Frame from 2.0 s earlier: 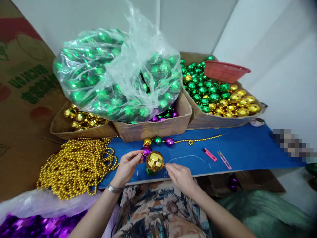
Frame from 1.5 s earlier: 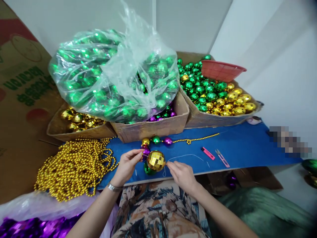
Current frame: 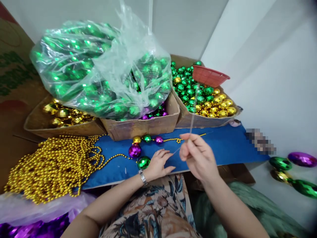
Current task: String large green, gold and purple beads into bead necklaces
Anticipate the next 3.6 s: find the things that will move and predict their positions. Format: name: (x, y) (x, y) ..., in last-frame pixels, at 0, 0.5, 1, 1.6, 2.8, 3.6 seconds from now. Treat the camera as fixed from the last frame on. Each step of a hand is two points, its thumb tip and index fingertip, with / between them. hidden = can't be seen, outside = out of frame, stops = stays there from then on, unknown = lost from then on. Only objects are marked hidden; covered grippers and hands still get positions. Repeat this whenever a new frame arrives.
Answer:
large gold faceted bead: (157, 164) (152, 170) (142, 166) (140, 167) (139, 158) (129, 156)
long needle with white thread: (193, 116) (230, 119) (202, 126) (172, 136) (207, 116) (240, 119)
partly strung multicolor bead necklace: (137, 141) (137, 141) (137, 141) (137, 141) (158, 140) (153, 141)
left hand: (174, 168)/(173, 155) (154, 175)/(156, 166) (142, 171)/(145, 160) (137, 171)/(144, 160) (160, 167)/(161, 152) (135, 162)/(140, 157)
right hand: (189, 142)/(182, 136) (224, 122)/(221, 122) (199, 133)/(195, 133) (177, 138)/(178, 135) (207, 137)/(204, 139) (232, 127)/(231, 129)

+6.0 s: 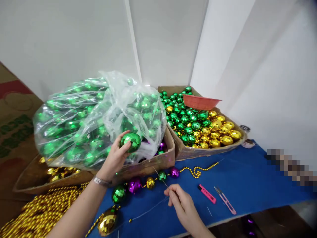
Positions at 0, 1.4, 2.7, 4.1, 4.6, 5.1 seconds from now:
large green faceted bead: (130, 142) (126, 194) (132, 201) (143, 210) (142, 212) (135, 215)
long needle with white thread: (161, 179) (147, 215) (146, 218) (131, 202) (129, 202) (121, 207)
left hand: (133, 142)/(131, 131) (113, 189)/(124, 183) (122, 200)/(130, 195) (95, 190)/(96, 188) (102, 188)/(104, 186) (104, 202)/(108, 198)
right hand: (171, 191)/(167, 195) (161, 228)/(156, 229) (156, 224)/(152, 225) (151, 220)/(150, 226) (150, 221)/(149, 228) (146, 223)/(144, 229)

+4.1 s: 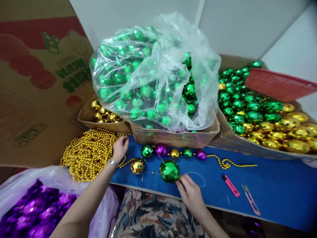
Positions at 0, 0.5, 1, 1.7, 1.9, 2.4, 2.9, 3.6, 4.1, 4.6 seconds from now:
large green faceted bead: (169, 171) (168, 172) (161, 171) (164, 173) (167, 176) (170, 176) (173, 182) (156, 177) (147, 175) (147, 175)
long needle with white thread: (161, 161) (159, 160) (152, 161) (157, 166) (160, 170) (168, 166) (176, 152) hidden hidden hidden
left hand: (130, 140)/(131, 139) (133, 141)/(135, 140) (141, 151)/(142, 149) (157, 165)/(156, 161) (161, 168)/(160, 168) (165, 167)/(165, 168) (181, 194)/(183, 178) (155, 179)/(157, 171) (46, 218)/(40, 225) (82, 211)/(77, 198)
right hand: (179, 181)/(177, 184) (177, 181)/(175, 185) (173, 181)/(170, 183) (177, 183)/(174, 183) (177, 181)/(176, 180) (173, 177)/(169, 178) (182, 172)/(180, 173) unknown

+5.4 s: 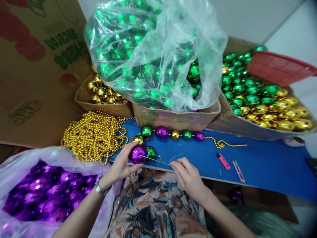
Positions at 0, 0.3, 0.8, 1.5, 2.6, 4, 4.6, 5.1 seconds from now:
large purple faceted bead: (138, 155) (138, 155) (147, 158) (150, 157) (165, 154) (168, 153) (175, 156) (178, 163)
long needle with white thread: (156, 160) (157, 160) (160, 161) (164, 163) (156, 147) (161, 147) (180, 145) (199, 136)
left hand: (141, 163)/(139, 143) (141, 163)/(140, 143) (151, 169)/(151, 146) (152, 164)/(145, 141) (136, 124)/(136, 123) (162, 146)/(160, 144) (178, 146)/(180, 145) (182, 170)/(183, 161)
right hand: (176, 167)/(171, 165) (178, 167)/(171, 164) (173, 166)/(166, 164) (172, 167)/(168, 167) (178, 161)/(174, 165) (179, 160)/(176, 160) (179, 156)/(173, 153) (185, 152)/(180, 153)

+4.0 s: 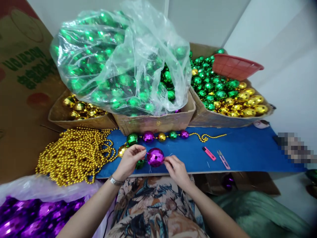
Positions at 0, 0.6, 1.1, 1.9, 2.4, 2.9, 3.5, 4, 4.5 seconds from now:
large purple faceted bead: (156, 157) (160, 160) (167, 165) (159, 157) hidden hidden hidden hidden hidden
medium gold faceted bead: hidden hidden hidden hidden hidden hidden (188, 127) (182, 129) (183, 134)
long needle with white thread: (147, 153) (159, 148) (178, 136) (245, 120) (223, 126) (219, 128) (198, 143) (191, 146) (187, 147)
left hand: (147, 152)/(145, 150) (157, 150)/(158, 149) (171, 172)/(171, 162) (164, 158)/(168, 150) (232, 109)/(233, 110) (227, 114)/(230, 110) (187, 119)/(191, 123) (181, 122)/(182, 125) (185, 134)/(181, 130)
right hand: (166, 162)/(164, 163) (164, 159)/(159, 157) (168, 154)/(164, 155) (233, 132)/(227, 130) (220, 138)/(211, 138) (217, 139)/(209, 139) (206, 155)/(202, 157) (201, 157)/(197, 158) (195, 154)/(189, 155)

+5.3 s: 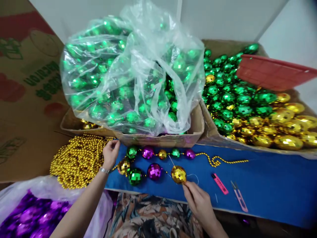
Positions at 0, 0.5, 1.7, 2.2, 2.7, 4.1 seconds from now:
medium gold faceted bead: (178, 175) (179, 176) (173, 174) (170, 175) (166, 176) (177, 170)
long needle with white thread: (172, 162) (173, 164) (168, 162) (165, 163) (161, 165) (186, 175)
left hand: (120, 143)/(120, 143) (124, 154)/(125, 152) (122, 143)/(125, 143) (122, 146)/(125, 142) (118, 148)/(120, 149) (175, 167)/(176, 166)
right hand: (186, 188)/(182, 185) (187, 190)/(183, 187) (179, 190)/(177, 184) unknown

